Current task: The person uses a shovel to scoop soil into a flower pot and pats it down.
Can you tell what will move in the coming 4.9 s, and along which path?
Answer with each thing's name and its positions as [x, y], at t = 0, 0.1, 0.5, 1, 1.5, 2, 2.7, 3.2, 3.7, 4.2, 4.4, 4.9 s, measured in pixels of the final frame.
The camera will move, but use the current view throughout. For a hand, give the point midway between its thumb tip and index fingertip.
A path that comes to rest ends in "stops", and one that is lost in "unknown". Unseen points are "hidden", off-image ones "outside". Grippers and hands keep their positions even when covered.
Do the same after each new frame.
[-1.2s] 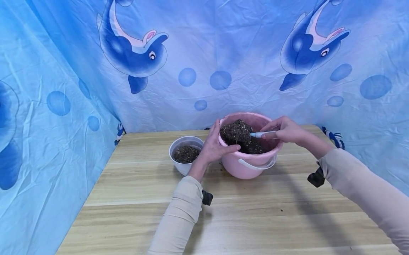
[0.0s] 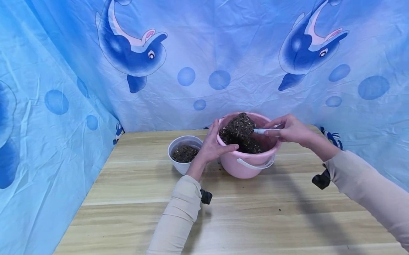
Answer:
small light blue shovel: [255, 131] [255, 130] [255, 130] [251, 129] [245, 129] [235, 128] [216, 130] [205, 132] [199, 134] [197, 136] stops
left hand: [224, 130] [224, 130] [223, 130] [217, 132] [211, 133] unknown
right hand: [262, 133] [263, 132] [262, 131] [258, 130] [252, 130] [241, 130] [220, 130] [209, 132] [203, 135] [200, 136] stops

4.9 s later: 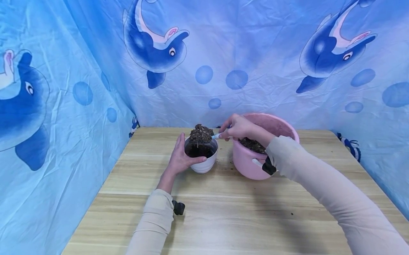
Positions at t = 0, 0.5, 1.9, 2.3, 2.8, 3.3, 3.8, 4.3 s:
small light blue shovel: [213, 137] [214, 138] [216, 143] [216, 144] [218, 143] [223, 139] [235, 129] [258, 125]
right hand: [216, 136] [216, 137] [216, 143] [218, 144] [222, 139] [229, 135] [244, 124] [269, 123]

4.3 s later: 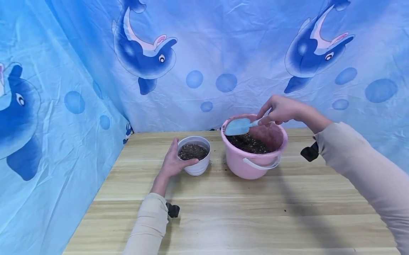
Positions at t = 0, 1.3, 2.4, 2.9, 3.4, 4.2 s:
small light blue shovel: [245, 125] [271, 136] [268, 133] [262, 132] [260, 131] [255, 135]
left hand: [182, 149] [212, 128] [233, 131] unknown
right hand: [256, 123] [275, 136] [273, 131] [269, 132] [268, 132] [264, 133]

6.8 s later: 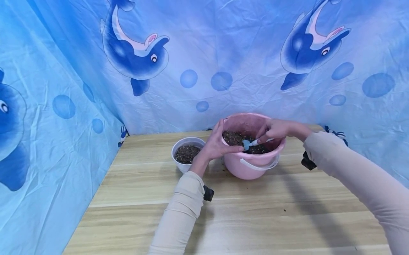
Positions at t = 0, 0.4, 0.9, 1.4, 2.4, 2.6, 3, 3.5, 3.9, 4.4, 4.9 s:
small light blue shovel: [249, 144] [248, 141] [247, 138] [248, 138] [251, 134] [251, 132] [250, 128] [246, 129] [239, 129] [228, 132] [217, 135]
right hand: [255, 142] [253, 140] [251, 138] [254, 137] [258, 135] [259, 133] [259, 129] [256, 129] [249, 128] [235, 132] [223, 137]

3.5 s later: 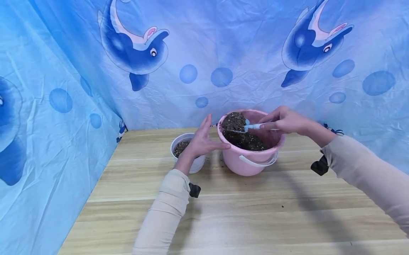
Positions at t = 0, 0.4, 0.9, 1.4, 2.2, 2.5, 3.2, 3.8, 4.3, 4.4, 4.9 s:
small light blue shovel: [247, 126] [240, 126] [228, 129] [217, 132] [208, 136] [207, 137] [206, 140] [206, 142] [204, 142] [203, 142] [198, 139]
left hand: [216, 128] [210, 129] [197, 132] [185, 137] [181, 145] [182, 146] unknown
right hand: [257, 127] [249, 125] [236, 130] [224, 134] [211, 134] [209, 136] [208, 138] [210, 139] [199, 137] [197, 137] [193, 128]

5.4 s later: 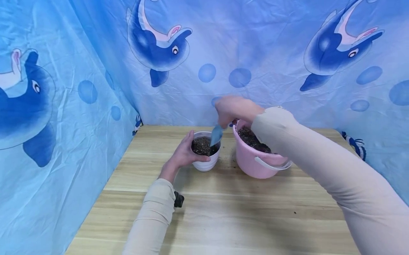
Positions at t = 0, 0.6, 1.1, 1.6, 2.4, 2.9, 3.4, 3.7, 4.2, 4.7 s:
small light blue shovel: [217, 133] [244, 119] [272, 121] [282, 127] [279, 128] [272, 127] [264, 128] [263, 135] [264, 140] [268, 148]
left hand: [197, 144] [197, 144] [201, 139] [223, 130] [246, 128] [246, 129] stops
right hand: [224, 121] [252, 117] [283, 120] [293, 129] [287, 130] [282, 128] [278, 127] [273, 135] [281, 138] [277, 149]

